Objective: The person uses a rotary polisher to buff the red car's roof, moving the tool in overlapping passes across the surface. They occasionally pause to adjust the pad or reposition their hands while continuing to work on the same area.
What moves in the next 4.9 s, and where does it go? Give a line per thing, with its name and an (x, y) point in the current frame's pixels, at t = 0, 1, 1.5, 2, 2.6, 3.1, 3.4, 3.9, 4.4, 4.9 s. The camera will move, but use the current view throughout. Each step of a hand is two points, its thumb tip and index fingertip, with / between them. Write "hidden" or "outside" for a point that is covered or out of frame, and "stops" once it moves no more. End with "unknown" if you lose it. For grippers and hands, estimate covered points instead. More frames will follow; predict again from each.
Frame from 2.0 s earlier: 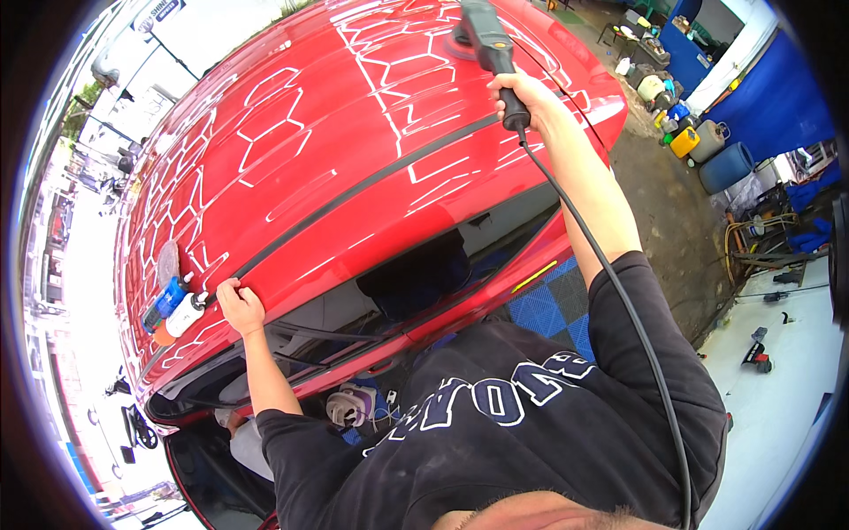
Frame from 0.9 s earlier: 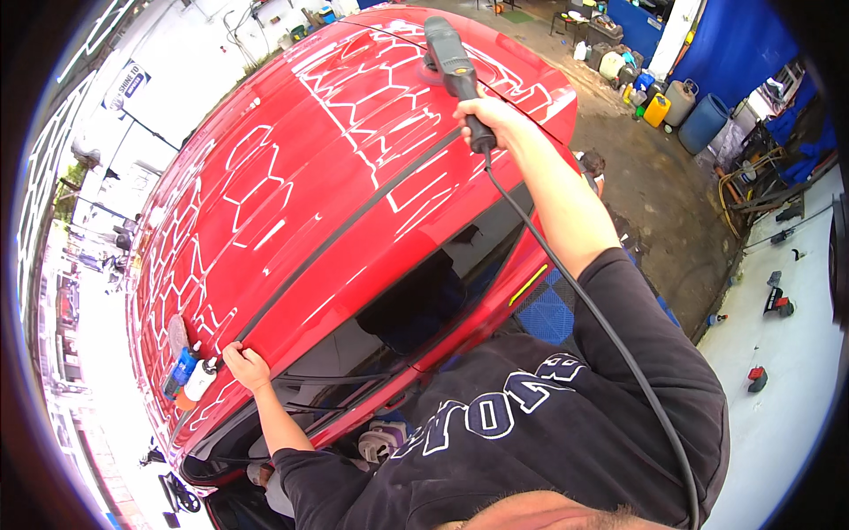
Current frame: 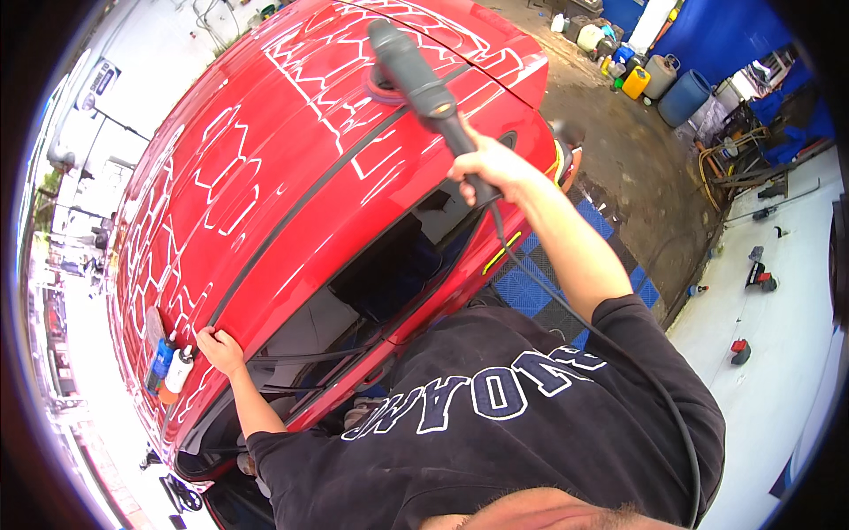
dark grey corded rotary polisher: (427, 95) (434, 89) (415, 138) (292, 241) (229, 314) (214, 329) (204, 332) (230, 293) (339, 195) (463, 89)
left hand: (216, 333)/(212, 330) (413, 35)/(387, 13) (380, 71)/(344, 44) (241, 192)/(205, 179) (182, 280)/(154, 270) (169, 292)/(149, 286) (160, 294)/(142, 289) (184, 250)/(169, 230) (282, 132)/(274, 106) (419, 27)/(409, 16)
right hand: (454, 173)/(458, 116) (455, 147)/(458, 103) (442, 209)/(434, 155) (347, 301)/(323, 227) (283, 362)/(260, 315) (262, 377)/(251, 350) (245, 386)/(237, 352) (292, 350)/(287, 323) (390, 270)/(381, 241) (491, 154)/(480, 138)

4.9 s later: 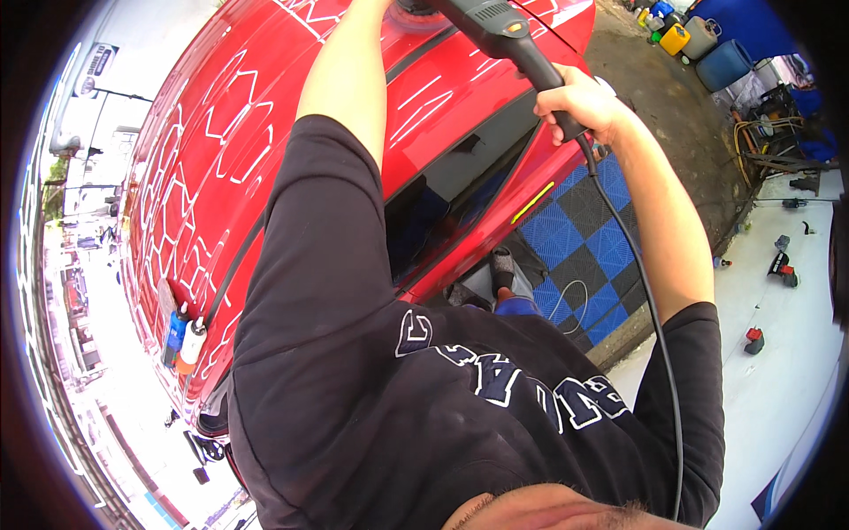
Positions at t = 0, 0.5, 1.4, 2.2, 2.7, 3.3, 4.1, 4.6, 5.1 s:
dark grey corded rotary polisher: (501, 26) (535, 88) (236, 234) (217, 274) (279, 192) (375, 90) outside (256, 72) (190, 157)
left hand: outside outside (179, 213)/(173, 196) (166, 239)/(163, 223) (213, 142)/(205, 126) (292, 32)/(269, 36) (243, 282)/(237, 281) stops
right hand: (538, 106)/(523, 85) (518, 114)/(514, 99) (291, 307)/(291, 277) (253, 336)/(266, 317) (278, 278)/(297, 200) (398, 165)/(396, 85) (397, 26)/(404, 2) (282, 102)/(281, 69) (217, 185)/(210, 144)

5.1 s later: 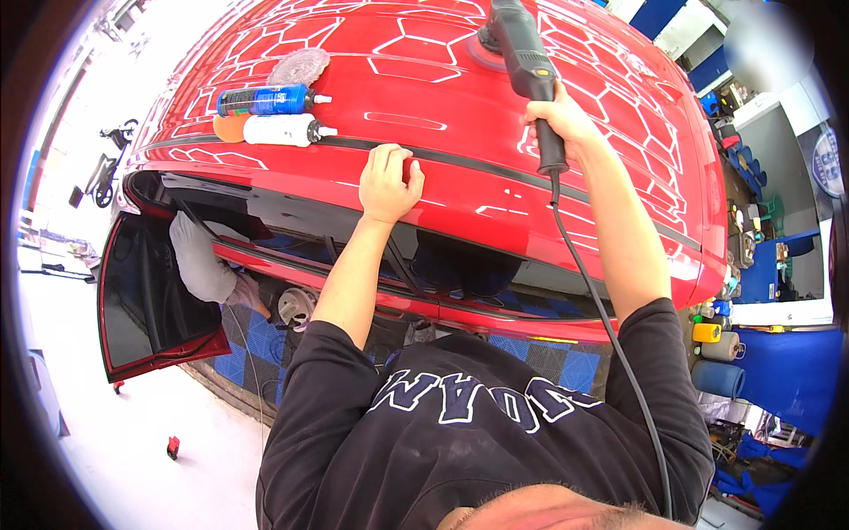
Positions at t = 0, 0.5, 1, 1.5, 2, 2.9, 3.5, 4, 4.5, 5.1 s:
dark grey corded rotary polisher: (532, 69) (482, 53) (564, 88) (668, 157) (705, 180) (624, 137) (631, 191) (676, 218) (670, 239) (619, 216)
left hand: (413, 163)/(409, 154) (414, 162)/(410, 156) (407, 160)/(405, 156) (400, 160)/(397, 156) (396, 159)/(394, 157) (390, 159)/(389, 156) (390, 156)/(388, 155) (394, 155)/(391, 155) (396, 155)/(393, 154) (401, 157)/(397, 156)
right hand: (527, 113)/(539, 82) (482, 102)/(495, 64) (559, 138)/(571, 101) (654, 194)/(664, 169) (684, 192)/(685, 190) (610, 186)/(626, 150) (618, 250)/(632, 201) (653, 259)/(666, 232) (641, 282)/(661, 255) (595, 276)/(625, 230)

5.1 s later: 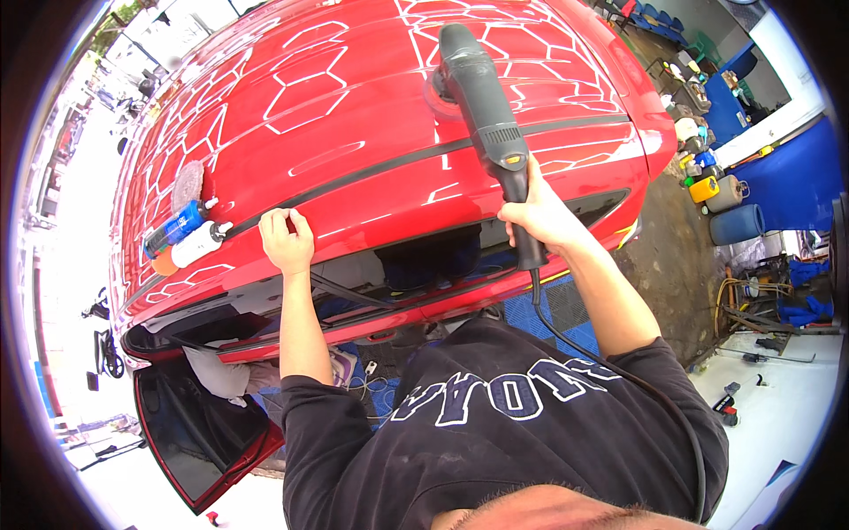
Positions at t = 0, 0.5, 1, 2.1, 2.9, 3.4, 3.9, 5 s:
dark grey corded rotary polisher: (499, 140) (413, 143) (302, 137) (341, 58) (424, 42) (492, 39) (549, 39) (527, 8)
right hand: (504, 213)/(520, 149) (436, 215)/(440, 142) (328, 188)/(327, 135) (351, 93)/(360, 81) (429, 74)/(439, 69) (490, 66)/(498, 68) (541, 61)/(546, 66) (515, 26)/(521, 31)

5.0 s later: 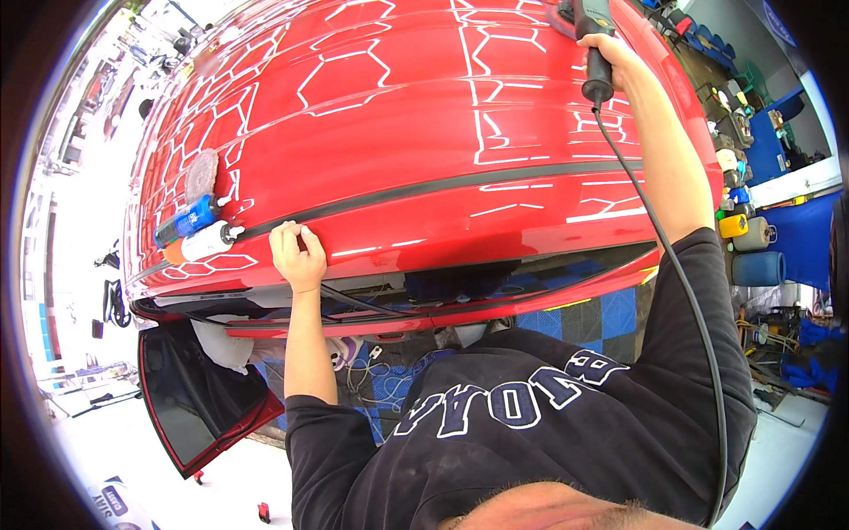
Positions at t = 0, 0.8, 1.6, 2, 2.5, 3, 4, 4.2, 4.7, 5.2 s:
dark grey corded rotary polisher: (593, 24) (346, 34) (358, 7) outside outside (352, 8) outside outside (408, 6) (345, 57)
left hand: (303, 228)/(301, 227) (315, 222)/(310, 223) (315, 229)/(312, 226) (311, 228)/(308, 226) (315, 227)/(311, 225) (318, 224)/(314, 225) (316, 226)/(311, 225) (317, 226)/(311, 226) (316, 222)/(311, 224) (387, 238)/(372, 219)
right hand: (577, 42)/(582, 47) (352, 68)/(361, 65) (357, 42)/(368, 40) (463, 29)/(469, 27) (497, 22)/(505, 23) (358, 41)/(366, 39) (500, 18)/(506, 19) (512, 17)/(520, 19) (409, 41)/(417, 37) (336, 109)/(347, 106)

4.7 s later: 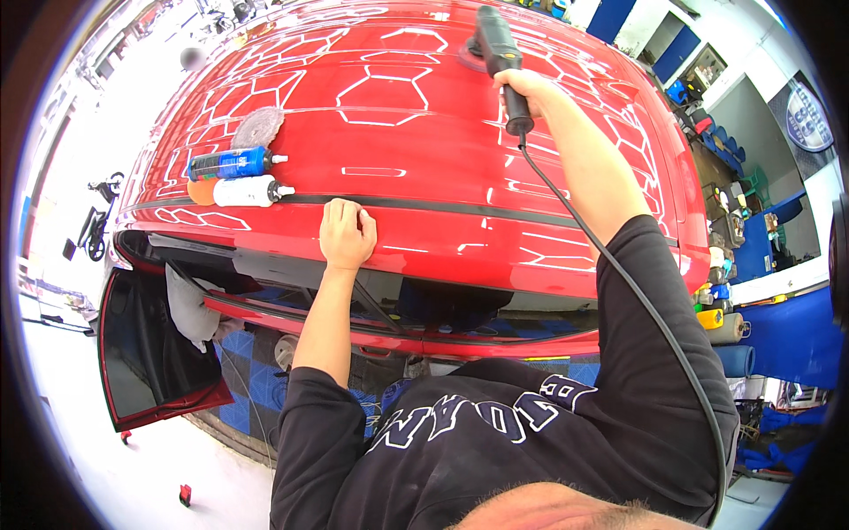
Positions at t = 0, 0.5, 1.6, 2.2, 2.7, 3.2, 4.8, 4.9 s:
dark grey corded rotary polisher: (501, 56) (444, 77) (622, 157) (482, 164) (430, 185) (592, 208) (678, 161) (672, 153)
left hand: (363, 211)/(359, 211) (479, 226)/(479, 205) (430, 385)/(428, 374) (411, 232)/(404, 205) (432, 154)/(409, 120) (599, 194)/(573, 151) (504, 242)/(486, 217) (502, 243)/(483, 218)
right hand: (493, 85)/(497, 84) (420, 118)/(427, 119) (615, 189)/(616, 192) (483, 212)/(487, 207) (448, 291)/(450, 222) (572, 295)/(578, 267) (670, 183)/(672, 187) (666, 176)/(669, 180)

